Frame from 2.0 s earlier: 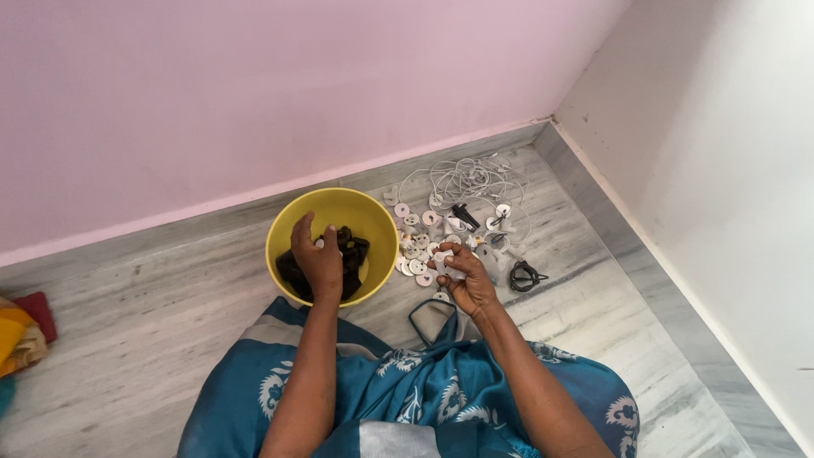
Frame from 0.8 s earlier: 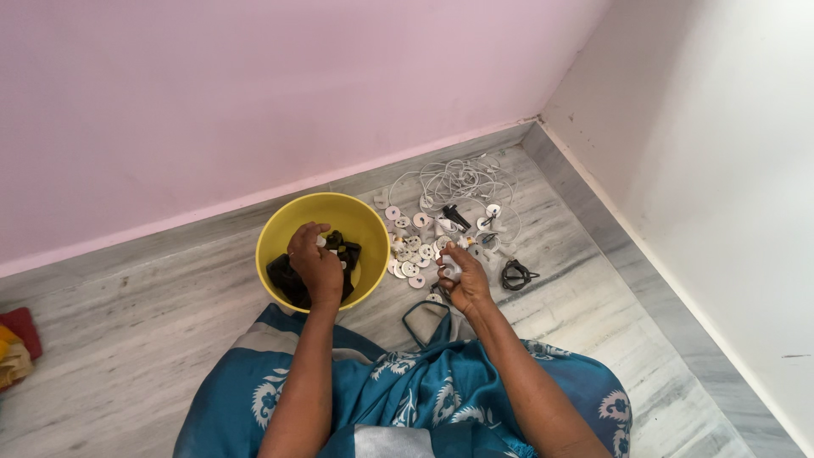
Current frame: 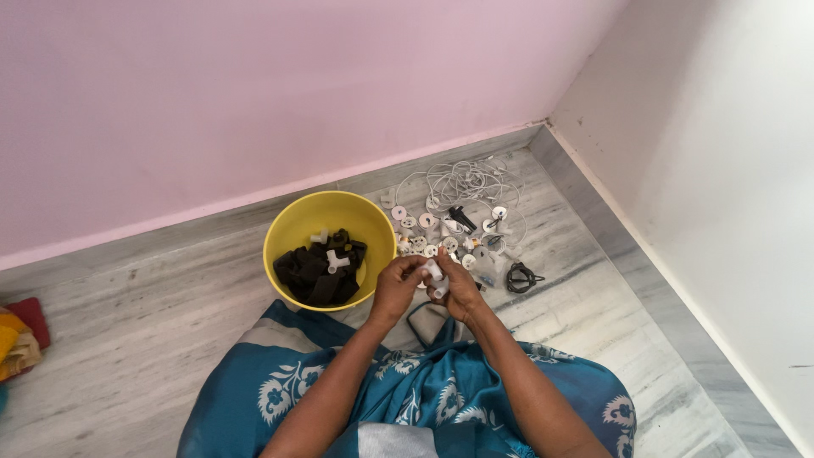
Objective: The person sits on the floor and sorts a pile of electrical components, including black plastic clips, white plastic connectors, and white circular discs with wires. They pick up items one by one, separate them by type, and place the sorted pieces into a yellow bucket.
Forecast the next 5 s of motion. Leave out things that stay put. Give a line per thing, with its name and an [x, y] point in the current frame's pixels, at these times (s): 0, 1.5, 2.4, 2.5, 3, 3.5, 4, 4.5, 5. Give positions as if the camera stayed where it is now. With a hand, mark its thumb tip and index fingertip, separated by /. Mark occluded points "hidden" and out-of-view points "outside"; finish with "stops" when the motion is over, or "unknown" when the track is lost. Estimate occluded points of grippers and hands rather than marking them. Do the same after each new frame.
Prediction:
translucent T-shaped connector: [435, 275] hidden [340, 232] stops
left hand: [427, 270]/[427, 262] [349, 233]/[348, 228] [414, 252]/[415, 229] [414, 255]/[417, 232] [445, 246]/[441, 225] [456, 230]/[451, 217] [438, 246]/[439, 234] stops
right hand: [444, 248]/[431, 266] [445, 250]/[427, 257] [497, 232]/[484, 232] [495, 231]/[482, 232] [489, 233]/[479, 232] [515, 231]/[494, 228] [515, 231]/[492, 227] [502, 232]/[488, 230] [502, 232]/[482, 232]

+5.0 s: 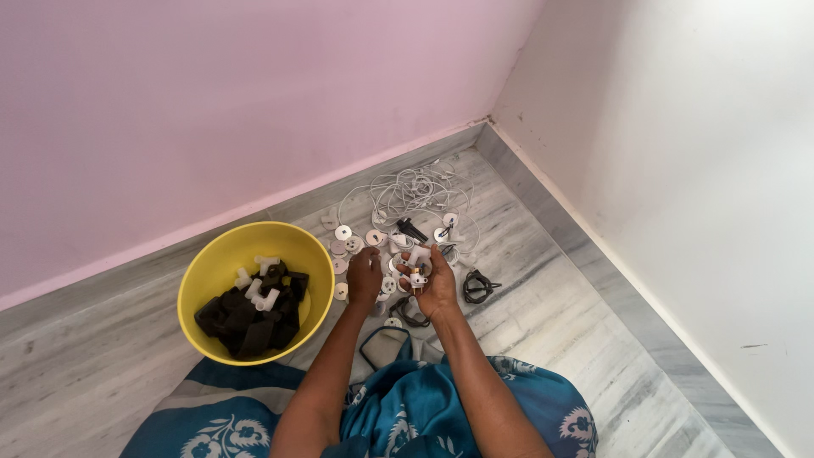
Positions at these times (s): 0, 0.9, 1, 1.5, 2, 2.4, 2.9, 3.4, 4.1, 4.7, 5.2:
white square charger: [401, 240] [401, 240] [401, 240] [401, 240] [401, 240] [398, 249] [387, 257] [396, 261] [360, 267] [256, 290] [240, 295]
white valve with brass tip: [416, 276] [400, 269] [388, 263] [374, 260] hidden hidden hidden hidden [349, 306] [269, 326] [252, 317]
left hand: [377, 258]/[377, 253] [394, 258]/[401, 258] [381, 252]/[392, 254] [384, 261]/[384, 256] [396, 255]/[396, 231] [395, 260]/[391, 242] [382, 268]/[382, 252] [394, 276]/[391, 255] [337, 270]/[354, 269] [235, 294]/[258, 272] [224, 290]/[244, 283]
right hand: [436, 245]/[418, 247] [403, 267]/[407, 250] [407, 263]/[410, 252] [406, 270]/[419, 267] [399, 269]/[409, 279] [397, 281]/[413, 264] [417, 265]/[420, 259] [418, 264]/[420, 261] [421, 272]/[421, 267] [451, 296]/[452, 287] [446, 294]/[455, 279]

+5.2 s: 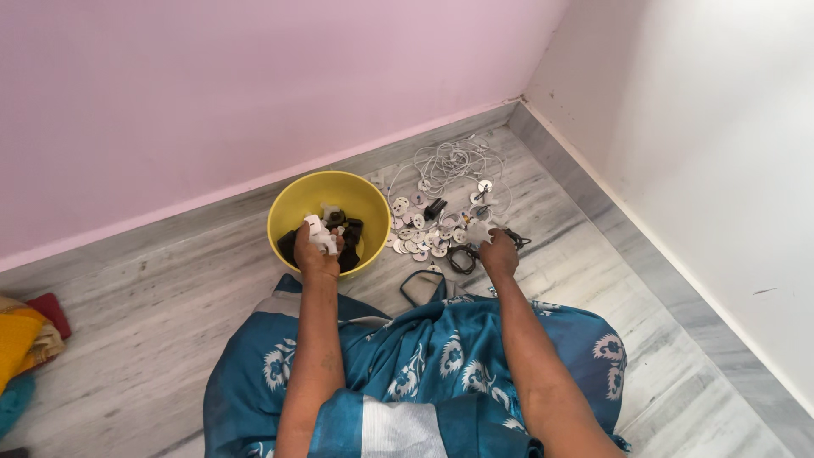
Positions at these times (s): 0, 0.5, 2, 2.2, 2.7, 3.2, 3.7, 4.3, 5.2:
white square charger: [314, 228] [331, 204] stops
white valve with brass tip: [327, 243] [307, 238] [331, 236] [322, 238] [316, 248] stops
black plastic clip: [435, 209] [435, 209] [435, 209] [435, 209] [435, 209] [435, 209] [435, 209] [437, 208] [412, 264]
left hand: [302, 222]/[315, 219] [288, 215]/[292, 211] [384, 244]/[366, 227] [354, 259]/[353, 254] [366, 247]/[350, 238] [390, 237]/[379, 235] [421, 281]/[414, 273] [426, 287]/[420, 273] [404, 229]/[426, 237]
right hand: [484, 242]/[492, 231] [475, 234]/[478, 228] [391, 205]/[388, 201] [381, 189]/[380, 169] [363, 201]/[362, 187] [385, 211]/[384, 201] [363, 215]/[362, 204] [443, 198]/[449, 194] [417, 251]/[412, 242]

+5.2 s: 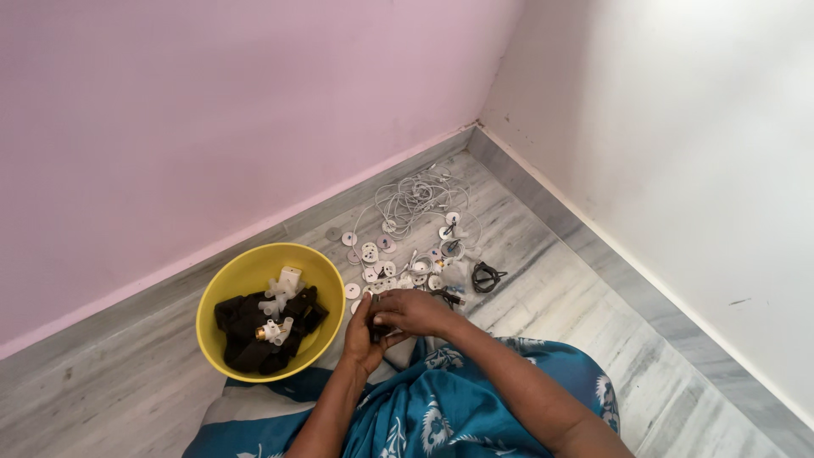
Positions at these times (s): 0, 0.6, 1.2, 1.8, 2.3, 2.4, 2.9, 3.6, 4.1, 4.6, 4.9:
small clear plastic bag of parts: [455, 276] [455, 276] [447, 271] [335, 260] [287, 297] stops
coiled black cable: [486, 277] [486, 277] [486, 277] [486, 277] [486, 277] [486, 277] [486, 277] [455, 271] [470, 263] [473, 270] [482, 277]
left hand: [362, 295]/[389, 297] [359, 296]/[374, 292] [372, 298]/[380, 291] stops
right hand: [379, 322]/[373, 311] [377, 302]/[373, 282] [451, 269]/[451, 265] [402, 248]/[395, 234] [438, 282]/[435, 255] [435, 286]/[432, 260] [450, 278]/[438, 267] [476, 237]/[474, 237] [488, 239]/[498, 238] [494, 237]/[495, 239] [482, 250]/[489, 246]

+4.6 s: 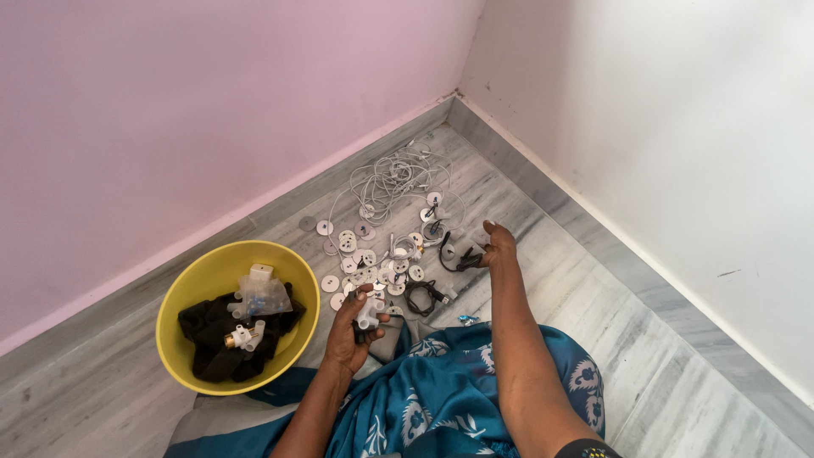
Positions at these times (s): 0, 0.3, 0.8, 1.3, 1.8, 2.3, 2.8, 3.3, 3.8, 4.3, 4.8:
white plastic pipe connector: [369, 316] [367, 314] [366, 313] [365, 312] [366, 312] [367, 311] [369, 306] [361, 306] [372, 307] [401, 302] [405, 314]
white ribbed plastic valve: hidden hidden hidden [408, 249] [408, 249] [404, 250] [405, 262] [406, 280] [377, 301] [391, 283] [392, 282]
small translucent plastic fitting: [448, 291] [448, 291] [454, 293] [460, 256] hidden hidden hidden [422, 318] [385, 333] hidden hidden
left hand: [361, 294]/[370, 287] [358, 293]/[369, 287] [358, 291]/[367, 285] [356, 291]/[366, 285] [356, 292]/[367, 286] [357, 294]/[367, 285] [354, 292]/[361, 282] [344, 295]/[350, 284] [357, 300]/[353, 286] [400, 320]/[395, 295] [399, 320]/[398, 297]
right hand: [484, 220]/[485, 221] [472, 235]/[479, 229] [439, 285]/[445, 280] [457, 235]/[456, 232] [428, 247]/[434, 238] [409, 265]/[418, 247] [429, 262]/[432, 257] [421, 278]/[410, 277] [393, 290]/[380, 291] [412, 280]/[387, 283] [412, 280]/[389, 282]

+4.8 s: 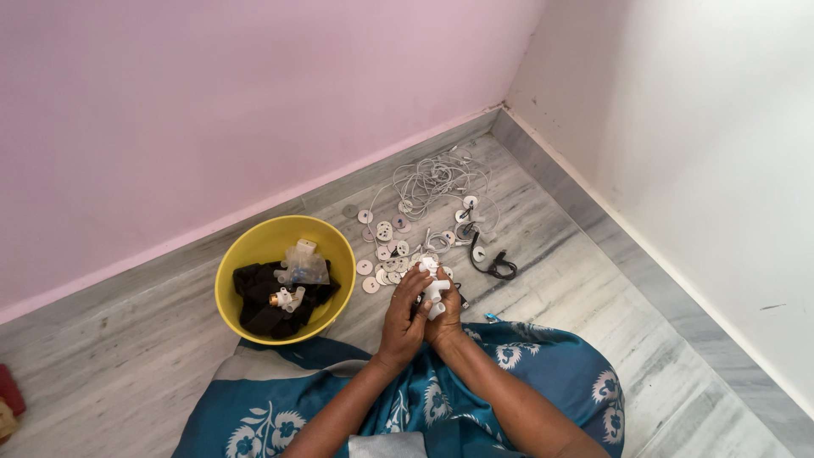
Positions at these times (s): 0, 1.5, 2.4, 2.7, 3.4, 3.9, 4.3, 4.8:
white plastic pipe connector: [435, 299] [419, 308] [429, 311] [421, 309] [416, 314] [416, 312] [422, 315] [414, 313]
white ribbed plastic valve: [427, 265] [413, 271] [418, 271] [417, 272] [393, 271] [360, 274] [331, 276] [331, 276]
small translucent plastic fitting: hidden [430, 289] [420, 293] [343, 252] [335, 286] stops
left hand: [430, 301]/[432, 279] [304, 257]/[289, 242] [425, 300]/[420, 283] [356, 265]/[345, 251] [393, 277]/[390, 263] [353, 262]/[348, 250] [413, 297]/[417, 281] [350, 266]/[342, 251]
right hand: [444, 269]/[422, 269] [433, 271]/[410, 274] [436, 273]/[415, 274] [433, 273]/[410, 275] [416, 276]/[402, 280] [419, 275]/[399, 278] [423, 275]/[407, 279] [422, 274]/[400, 279]

